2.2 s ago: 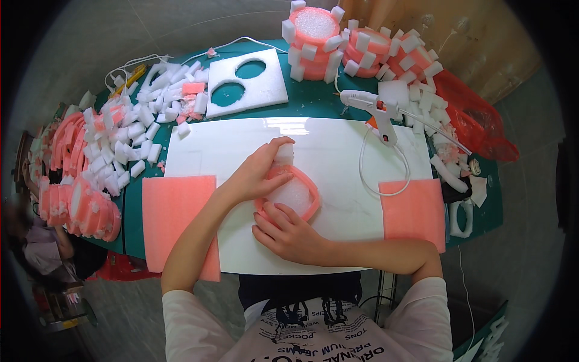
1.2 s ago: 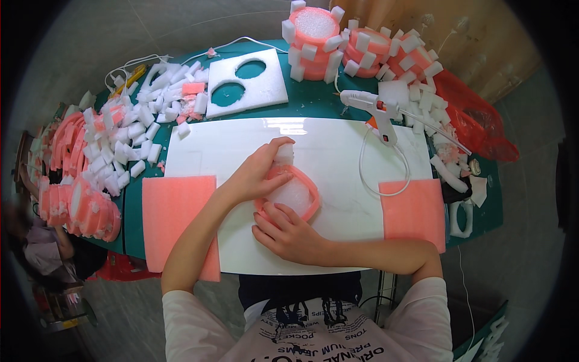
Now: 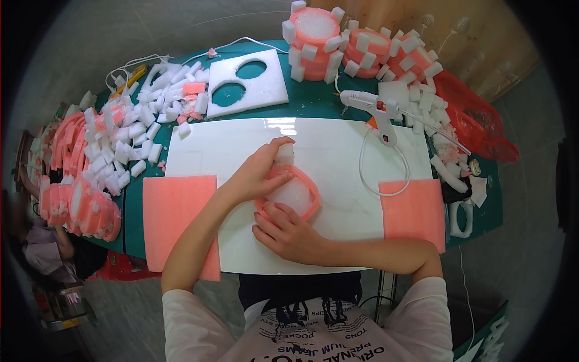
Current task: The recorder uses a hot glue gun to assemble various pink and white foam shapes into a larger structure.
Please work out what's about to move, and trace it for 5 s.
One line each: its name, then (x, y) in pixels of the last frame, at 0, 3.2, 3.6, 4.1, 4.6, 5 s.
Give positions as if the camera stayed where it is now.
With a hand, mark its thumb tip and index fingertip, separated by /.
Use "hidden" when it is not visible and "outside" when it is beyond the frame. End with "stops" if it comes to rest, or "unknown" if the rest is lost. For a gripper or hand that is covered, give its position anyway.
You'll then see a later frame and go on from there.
white hot glue gun: (375, 109) (375, 109) (375, 109) (375, 109) (377, 104) (384, 101)
left hand: (286, 177)/(288, 143) (289, 175)/(290, 141) (290, 173)/(293, 140) (292, 173)/(296, 139) (294, 167)/(298, 135) (296, 169)/(301, 138)
right hand: (269, 237)/(261, 227) (268, 237)/(263, 227) (272, 236)/(263, 226) (288, 244)/(273, 230) (377, 121)/(392, 112) (377, 112)/(386, 109)

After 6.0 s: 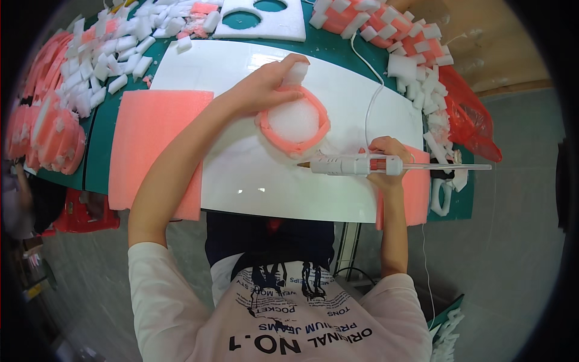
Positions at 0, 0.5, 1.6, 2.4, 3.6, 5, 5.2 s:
white hot glue gun: (358, 165) (361, 159) (363, 159) (410, 105) (387, 64) (380, 61) (380, 61)
small white foam block: (211, 22) (211, 22) (211, 22) (211, 22) (211, 22) (213, 19) (216, 3)
pink foam ring with white base and tab: (293, 120) (293, 121) (293, 121) (295, 121) (303, 122) (311, 124) (308, 123)
left hand: (299, 95)/(306, 66) (297, 96)/(306, 64) (297, 95)/(305, 64) (300, 94)/(307, 65) (308, 99)/(313, 64) (312, 102)/(320, 67) (311, 102)/(319, 67)
right hand: (358, 152)/(371, 150) (361, 150)/(372, 148) (357, 152)/(371, 144) (392, 122)/(400, 118) (380, 81)/(392, 78) (227, 22)/(215, 24) (224, 0)/outside

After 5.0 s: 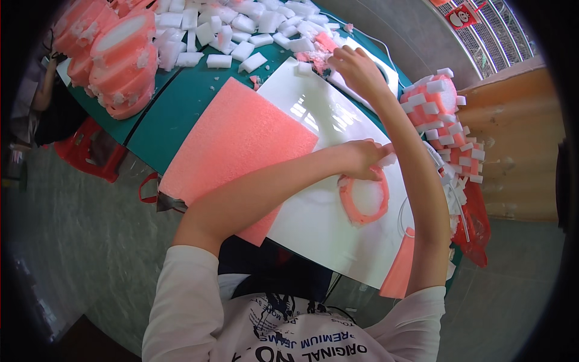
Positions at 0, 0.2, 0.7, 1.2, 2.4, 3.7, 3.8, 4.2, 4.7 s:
small white foam block: (332, 60) (353, 54) (424, 200) (361, 239) (359, 222) (346, 216) stops
pink foam ring with white base and tab: (365, 195) (364, 193) (363, 194) (360, 192) (358, 186) (353, 180) stops
left hand: (375, 178)/(392, 153) (375, 179)/(393, 152) (375, 178)/(391, 151) (376, 175)/(389, 150) (374, 171)/(386, 145) (363, 173)/(377, 137) stops
right hand: (339, 69)/(329, 63) (358, 55)/(359, 47) (435, 193)/(425, 164) (363, 249)/(372, 233) (356, 226)/(363, 216) (334, 221)/(352, 203) stops

